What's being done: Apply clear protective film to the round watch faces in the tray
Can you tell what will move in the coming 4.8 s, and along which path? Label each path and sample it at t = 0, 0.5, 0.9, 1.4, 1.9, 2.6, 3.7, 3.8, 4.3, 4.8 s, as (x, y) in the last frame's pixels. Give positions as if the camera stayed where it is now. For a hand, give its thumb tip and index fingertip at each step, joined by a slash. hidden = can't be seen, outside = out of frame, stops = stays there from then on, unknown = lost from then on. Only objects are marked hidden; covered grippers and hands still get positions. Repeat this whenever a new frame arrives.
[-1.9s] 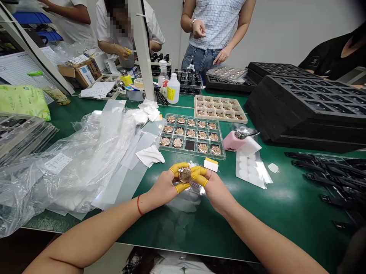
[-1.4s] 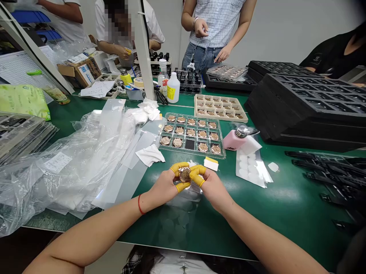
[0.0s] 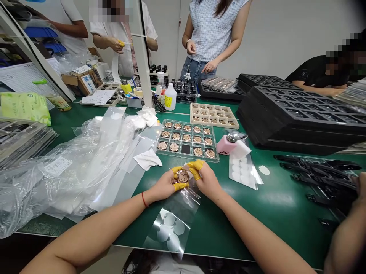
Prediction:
rose-gold watch case: (182, 177) (183, 176) (182, 177) (181, 176) (185, 147) stops
rose-gold watch case: (198, 151) (198, 151) (198, 151) (198, 151) (198, 151) (198, 150) (178, 173) stops
white and yellow scraper card: (188, 169) (188, 174) (190, 174) (202, 171) stops
clear sheet of round protective films: (173, 219) (172, 219) (171, 221) (172, 223) (169, 220) (172, 214) stops
right hand: (194, 172)/(186, 168) (193, 182)/(186, 184) (195, 175)/(188, 173) (204, 171)/(200, 168) (192, 144)/(189, 144) (199, 153)/(197, 150) (193, 169)/(191, 170) (190, 172)/(188, 172) (188, 171)/(185, 171) (186, 181)/(187, 182)

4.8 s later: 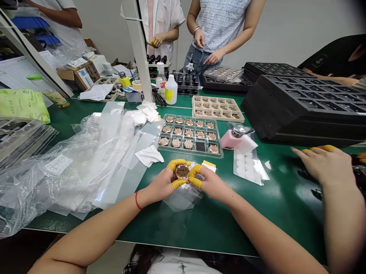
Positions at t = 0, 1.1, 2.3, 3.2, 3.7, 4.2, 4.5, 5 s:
rose-gold watch case: (182, 172) (184, 177) (185, 175) (186, 175) (201, 146) stops
rose-gold watch case: (213, 149) (213, 149) (213, 149) (213, 149) (213, 150) (213, 150) (187, 156) (180, 171)
white and yellow scraper card: (209, 166) (209, 166) (191, 172) (209, 169) (212, 165) stops
clear sheet of round protective films: (178, 212) (181, 214) (181, 215) (181, 213) (180, 213) (181, 205) (182, 201) (182, 206)
left hand: (187, 180)/(187, 165) (191, 185)/(191, 169) (192, 184)/(193, 170) (193, 182)/(191, 165) (190, 175)/(189, 166) (186, 170)/(187, 164) (187, 174)/(183, 156) (189, 181)/(186, 162)
right hand: (189, 179)/(190, 180) (190, 176)/(190, 176) (195, 173)/(190, 173) (206, 167)/(203, 161) (207, 142)/(204, 141) (214, 148)/(215, 150) (189, 150)/(188, 149) (192, 163)/(192, 164)

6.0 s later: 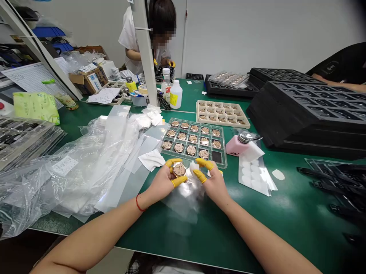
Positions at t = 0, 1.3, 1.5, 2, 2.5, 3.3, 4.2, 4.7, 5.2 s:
rose-gold watch case: (179, 170) (180, 172) (183, 175) (185, 180) (186, 182) (190, 179) (189, 183) stops
white and yellow scraper card: (220, 173) (220, 173) (220, 173) (220, 173) (220, 173) (213, 174) (193, 177) (200, 181) (194, 188)
clear sheet of round protective films: (181, 209) (181, 209) (182, 211) (179, 221) (180, 221) (184, 212) (179, 222) (178, 220) (175, 227)
left hand: (188, 179)/(183, 163) (186, 181)/(186, 165) (188, 185)/(189, 167) (191, 191)/(193, 171) (192, 192)/(195, 174) (196, 193)/(194, 174) (197, 193)/(198, 178) stops
right hand: (193, 171)/(192, 166) (198, 178)/(198, 182) (197, 185)/(196, 187) (189, 176)/(189, 181) (189, 178)/(191, 182) (216, 177)/(216, 176) (199, 179)/(191, 178) (204, 184)/(195, 183) (203, 188)/(194, 189)

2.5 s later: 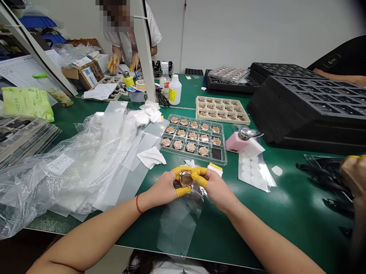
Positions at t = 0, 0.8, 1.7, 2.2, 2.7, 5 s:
rose-gold watch case: (186, 179) (191, 176) (189, 179) (189, 179) (189, 178) (217, 154)
white and yellow scraper card: (215, 169) (213, 171) (193, 174) (200, 178) (194, 185) hidden
clear sheet of round protective films: (180, 219) (184, 209) (179, 220) (178, 218) (175, 224) hidden
left hand: (192, 190)/(195, 171) (196, 190)/(194, 171) (197, 190)/(197, 175) (197, 193)/(198, 176) (197, 193)/(198, 178) (190, 187)/(198, 172)
right hand: (189, 175)/(192, 179) (216, 174)/(215, 173) (199, 176)/(191, 176) (204, 181)/(195, 180) (203, 185)/(194, 186) (208, 136)/(209, 139)

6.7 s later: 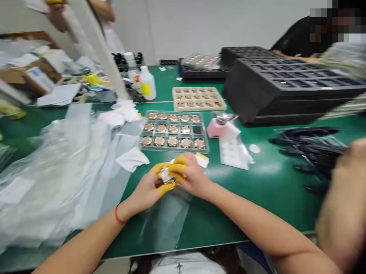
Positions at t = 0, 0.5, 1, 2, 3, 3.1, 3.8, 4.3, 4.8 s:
small white wiping cloth: (166, 173) (164, 179) (177, 162) (180, 161) (180, 161) (180, 161) (180, 161) (180, 161) (185, 164)
clear sheet of round protective films: (170, 221) (163, 219) (167, 220) (160, 217) (166, 208) (166, 208) (170, 213) (170, 216) (169, 218)
left hand: (174, 185)/(172, 167) (172, 184)/(172, 168) (175, 186)/(172, 168) (171, 187)/(175, 175) (171, 182)/(172, 165) (170, 181)/(170, 163) (175, 186)/(174, 167) stops
right hand: (169, 177)/(166, 177) (170, 177)/(165, 179) (181, 159)/(181, 161) (174, 179)/(170, 180) (174, 180)/(173, 180) (173, 182)/(174, 183) (172, 173)/(174, 179) (172, 176)/(175, 178) (189, 167)/(189, 164)

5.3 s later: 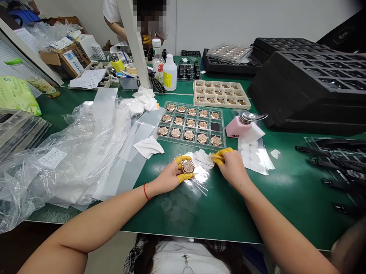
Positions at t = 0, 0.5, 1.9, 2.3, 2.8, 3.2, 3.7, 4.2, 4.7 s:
rose-gold watch case: (188, 167) (186, 169) (189, 170) (188, 167) (217, 127) stops
rose-gold watch case: (202, 125) (202, 125) (202, 125) (202, 125) (202, 125) (202, 125) (204, 124) (174, 156) (182, 165)
white and yellow scraper card: (217, 158) (192, 166) (197, 164) (214, 158) (217, 161) (217, 161) (217, 161) (217, 161) hidden
clear sheet of round protective films: (183, 204) (181, 207) (178, 208) (182, 206) (179, 201) (184, 199) (185, 195) (176, 200) (180, 199)
left hand: (195, 177)/(193, 160) (194, 176)/(195, 162) (196, 179)/(198, 165) (196, 179)/(195, 160) (189, 165)/(182, 147) (191, 168)/(187, 150) (195, 167)/(194, 154) (187, 162)/(178, 147) (191, 175)/(188, 157)
right hand: (214, 158)/(214, 157) (195, 168)/(192, 168) (198, 166)/(194, 167) (216, 157)/(215, 151) (212, 129)/(210, 125) (212, 121)/(211, 118) (204, 124)/(204, 125) (178, 153)/(181, 154) (206, 158)/(207, 161)

